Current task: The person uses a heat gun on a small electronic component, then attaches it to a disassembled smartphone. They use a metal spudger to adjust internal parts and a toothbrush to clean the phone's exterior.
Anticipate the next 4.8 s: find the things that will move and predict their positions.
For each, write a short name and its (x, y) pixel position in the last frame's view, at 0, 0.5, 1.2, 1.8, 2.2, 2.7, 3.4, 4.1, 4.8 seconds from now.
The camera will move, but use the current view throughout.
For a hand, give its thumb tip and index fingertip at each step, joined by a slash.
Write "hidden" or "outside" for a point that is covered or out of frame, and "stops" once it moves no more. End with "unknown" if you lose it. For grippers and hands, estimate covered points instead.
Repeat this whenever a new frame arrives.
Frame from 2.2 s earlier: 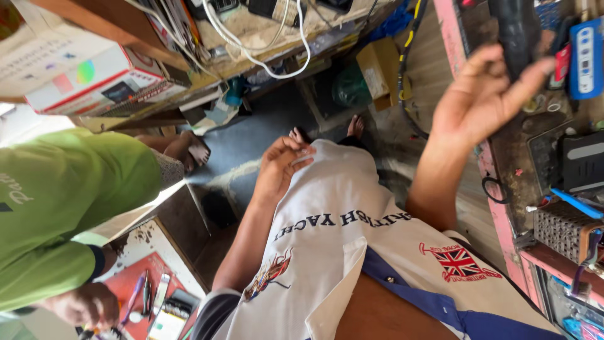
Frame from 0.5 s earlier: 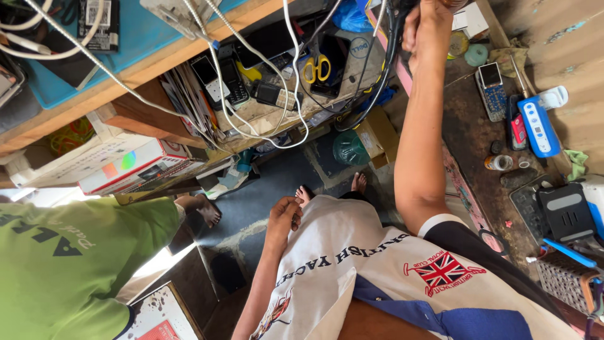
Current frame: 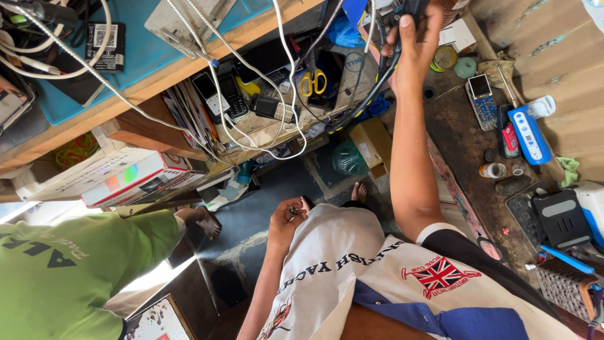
black heat gun: (412, 15) (429, 56) hidden hidden hidden hidden hidden hidden hidden
small circuit board: (294, 212) (299, 238) (285, 241) (298, 265) (312, 275) (367, 334) outside outside outside
left hand: (309, 210)/(305, 192) (315, 235)/(309, 220) (300, 230)/(291, 215) (309, 255)/(298, 241) (322, 272)/(303, 255) outside/(347, 304) outside outside outside
right hand: outside (424, 56)/(456, 27) (384, 40)/(433, 24) (391, 126)/(420, 108) (338, 248)/(333, 246) (380, 328)/(372, 317) outside outside outside

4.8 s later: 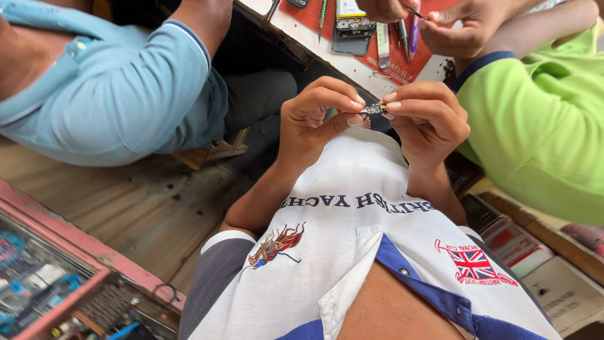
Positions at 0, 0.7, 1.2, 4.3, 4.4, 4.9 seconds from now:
small circuit board: (374, 110) (364, 88) (349, 86) (358, 103) (370, 103) (378, 100)
disassembled smartphone with exposed battery: (353, 13) (353, 13) (353, 13) outside outside (330, 18)
left hand: (357, 121)/(355, 108) (351, 103)/(345, 88) (335, 94)/(333, 78) outside outside (322, 44)/outside
right hand: (383, 109)/(394, 103) (374, 93)/(384, 81) (363, 95)/(371, 86) (360, 99)/(363, 93) (372, 99)/(376, 93) (379, 96)/(384, 92)

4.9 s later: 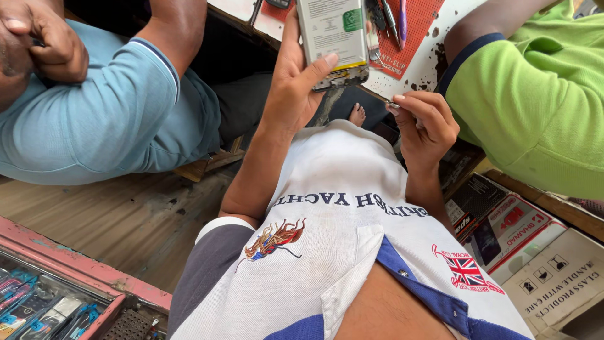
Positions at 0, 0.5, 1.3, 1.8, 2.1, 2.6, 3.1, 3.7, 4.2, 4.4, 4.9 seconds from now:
small circuit board: (393, 106) (367, 98) (379, 100) (390, 106) (392, 111) (401, 99) (436, 107) (392, 130) (403, 122) (408, 120) (424, 115)
disassembled smartphone with exposed battery: (333, 33) (353, 47) (371, 49) (390, 57) (392, 65) (370, 63) (386, 120) (387, 170) (400, 161) (404, 157) (420, 152)
left hand: (331, 61)/(313, 2) (347, 92)/(328, 25) (363, 101)/(343, 29) (369, 113)/(355, 34) (383, 119)/(358, 39) (379, 112)/(348, 56) (316, 140)/(354, 124) (378, 138)/(383, 116) (394, 136)/(403, 109) (398, 134)/(408, 106) (414, 129)/(423, 102)
right hand: (393, 102)/(399, 98) (378, 99)/(382, 94) (388, 104)/(396, 99) (402, 109)/(412, 101) (403, 115)/(412, 106) (402, 120)/(426, 90) (454, 107)/(458, 97) (410, 125)/(407, 117) (416, 127)/(427, 117) (419, 121)/(430, 112) (435, 113)/(450, 107)

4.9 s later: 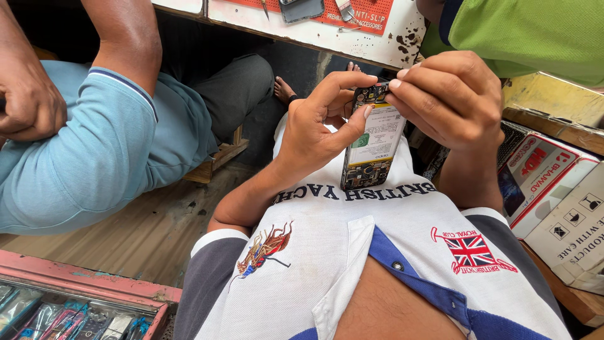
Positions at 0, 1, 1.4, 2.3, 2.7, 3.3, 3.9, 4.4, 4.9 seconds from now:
small circuit board: (373, 94) (368, 127) (352, 135) (349, 126) (350, 125) (333, 126) (317, 127) (314, 126) (314, 135)
disassembled smartphone with exposed battery: (375, 136) (362, 163) (349, 170) (345, 162) (347, 161) (334, 165) (318, 166) (315, 163) (314, 169)
left hand: (367, 111)/(370, 81) (352, 131)/(354, 119) (337, 141)/(340, 125) (329, 134)/(338, 115) (333, 134)/(343, 113) (327, 137)/(329, 117) (313, 134)/(311, 118) (307, 139)/(308, 118) (305, 147)/(306, 129)
right hand: (386, 89)/(395, 82) (374, 130)/(384, 120) (359, 134)/(369, 125) (345, 137)/(370, 118) (349, 134)/(371, 120) (335, 135)/(352, 121) (321, 132)/(332, 123) (320, 134)/(328, 117) (318, 145)/(326, 129)

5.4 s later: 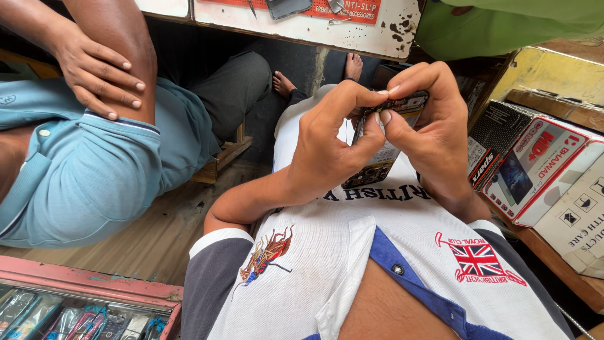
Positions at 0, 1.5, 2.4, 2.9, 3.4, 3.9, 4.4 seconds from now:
small circuit board: (387, 105) (399, 65) (414, 59) (414, 61) (426, 47) (433, 40) (444, 36)
disassembled smartphone with exposed battery: (385, 144) (396, 114) (412, 108) (413, 110) (421, 97) (429, 92) (438, 89)
left hand: (377, 117)/(381, 96) (363, 95)/(357, 68) (386, 89)/(397, 44) (390, 85)/(403, 44) (382, 120)/(401, 50) (397, 120)/(410, 64) (417, 86)/(427, 26)
right hand: (385, 117)/(400, 100) (407, 73)/(419, 52) (424, 59)/(431, 49) (426, 65)/(434, 57) (441, 52)/(450, 46) (450, 45)/(459, 38) (457, 43)/(466, 37)

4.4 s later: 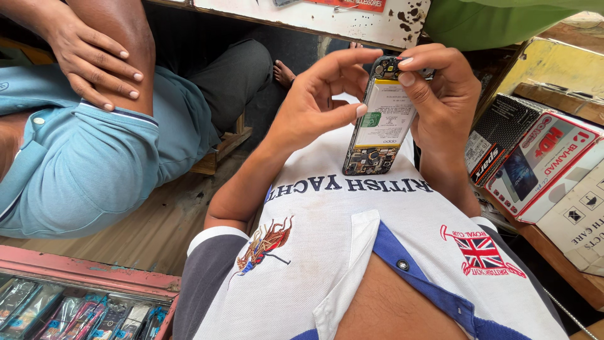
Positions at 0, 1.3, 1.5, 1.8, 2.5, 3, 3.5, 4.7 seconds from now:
small circuit board: (388, 69) (396, 81) (394, 79) (393, 79) (392, 76) (389, 83) (369, 68) (315, 64)
disassembled smartphone with exposed battery: (384, 117) (389, 126) (388, 124) (387, 124) (386, 122) (383, 129) (377, 117) (332, 111)
left hand: (364, 114)/(372, 60) (376, 105)/(388, 67) (378, 98)/(389, 67) (376, 91)/(389, 65) (378, 86)/(390, 63) (379, 91)/(392, 70) (346, 77)/(353, 58) (296, 77)/(300, 61)
right hand: (401, 75)/(409, 70) (411, 85)/(417, 83) (409, 84)/(416, 83) (409, 83)/(416, 79) (401, 81)/(411, 79) (393, 73)/(407, 70) (424, 25)/(428, 17) outside

